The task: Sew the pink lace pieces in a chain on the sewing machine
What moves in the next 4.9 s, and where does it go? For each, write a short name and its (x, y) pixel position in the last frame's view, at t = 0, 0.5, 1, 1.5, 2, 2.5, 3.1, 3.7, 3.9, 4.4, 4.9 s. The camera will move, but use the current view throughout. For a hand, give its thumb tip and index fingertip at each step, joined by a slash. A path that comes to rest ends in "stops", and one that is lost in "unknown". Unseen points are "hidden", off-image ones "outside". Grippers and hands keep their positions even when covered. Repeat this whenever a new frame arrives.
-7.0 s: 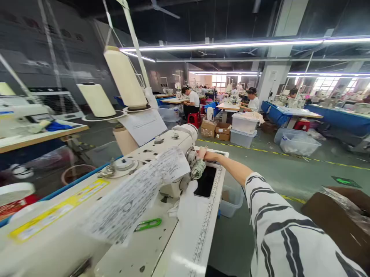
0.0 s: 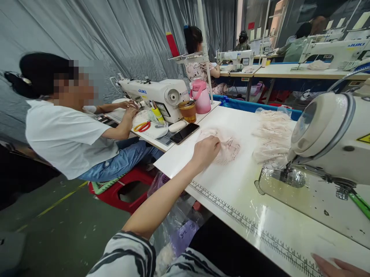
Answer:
pink lace piece: (219, 145) (213, 142) (243, 164) (275, 195) (270, 195) (269, 195) (269, 195) (269, 194) (269, 192) (276, 180) (277, 177)
left hand: (217, 145)/(221, 146) (207, 126)/(209, 128) (250, 146)/(244, 152) (283, 201)/(287, 191) (282, 190)/(280, 179) (287, 191)/(289, 177) (285, 188)/(288, 174) (286, 187)/(290, 174) (286, 187)/(290, 174) (277, 221)/(275, 209) (281, 197)/(275, 190)

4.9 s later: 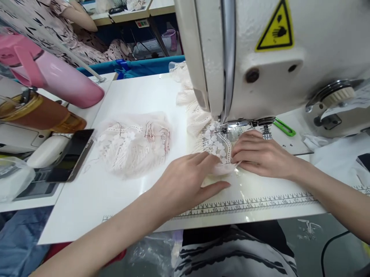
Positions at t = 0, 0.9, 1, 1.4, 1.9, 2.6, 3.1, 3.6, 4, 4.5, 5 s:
pink lace piece: (215, 151) (215, 150) (213, 149) (214, 149) (213, 147) (210, 144) (215, 143) (213, 144) (209, 142) (209, 138) (211, 138)
left hand: (224, 175)/(217, 168) (214, 161)/(220, 161) (218, 161)/(221, 160) (224, 164)/(222, 162) (215, 160)/(220, 161) (216, 165)/(222, 158) (220, 164)/(228, 153) (220, 163)/(226, 154) (211, 159)/(217, 153) (208, 155)/(217, 148) (217, 156)/(223, 141)
right hand: (239, 161)/(234, 163) (234, 164)/(225, 149) (233, 160)/(227, 156) (233, 160)/(224, 156) (234, 158)/(226, 161) (234, 153)/(228, 161) (241, 146)/(232, 151) (236, 150)/(229, 152) (229, 154)/(220, 156) (232, 150)/(221, 151) (237, 145)/(226, 146)

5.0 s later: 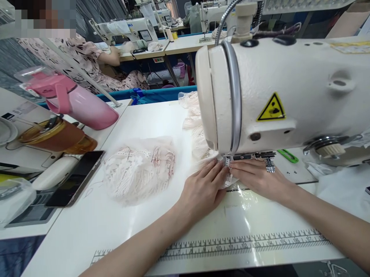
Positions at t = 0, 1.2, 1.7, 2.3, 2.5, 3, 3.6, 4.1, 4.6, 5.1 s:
pink lace piece: (216, 164) (215, 164) (212, 161) (210, 160) (211, 160) (214, 160) (216, 162) (215, 160) (210, 156) (208, 153)
left hand: (222, 183)/(228, 168) (221, 181)/(226, 177) (213, 177)/(220, 174) (220, 179)/(226, 174) (223, 179)/(229, 173) (222, 181)/(227, 172) (227, 183)/(231, 170) (222, 184)/(230, 171) (215, 178)/(222, 169) (216, 176)/(222, 164)
right hand: (242, 172)/(231, 172) (239, 177)/(231, 179) (238, 175)/(228, 179) (234, 175)/(227, 174) (235, 177)/(227, 177) (237, 177)/(232, 179) (241, 170)/(236, 169) (239, 171)/(235, 171) (238, 173)/(224, 171) (232, 175)/(226, 168)

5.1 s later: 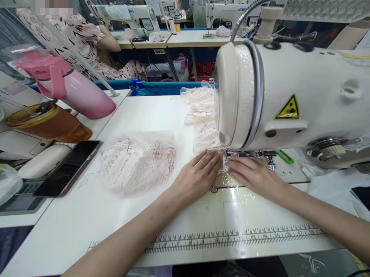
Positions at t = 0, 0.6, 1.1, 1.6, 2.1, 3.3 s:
left hand: (217, 172)/(223, 161) (218, 174)/(227, 165) (218, 172)/(226, 164) (220, 172)/(226, 161) (225, 172)/(227, 161) (226, 172)/(227, 161)
right hand: (233, 172)/(227, 165) (233, 171)/(226, 173) (231, 171)/(225, 173) (235, 169)/(228, 168) (239, 166)/(228, 163) (232, 172)/(227, 161)

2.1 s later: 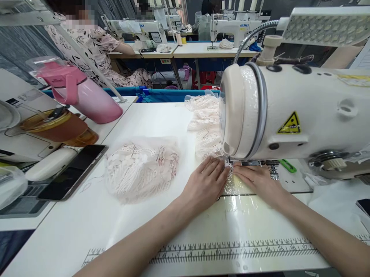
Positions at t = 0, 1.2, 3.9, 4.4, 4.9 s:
pink lace piece: (214, 155) (215, 157) hidden (220, 162) (217, 156)
right hand: (242, 173)/(231, 170) (234, 180)/(230, 168) (303, 224)/(280, 206) (271, 236)/(261, 213) (264, 237)/(254, 220)

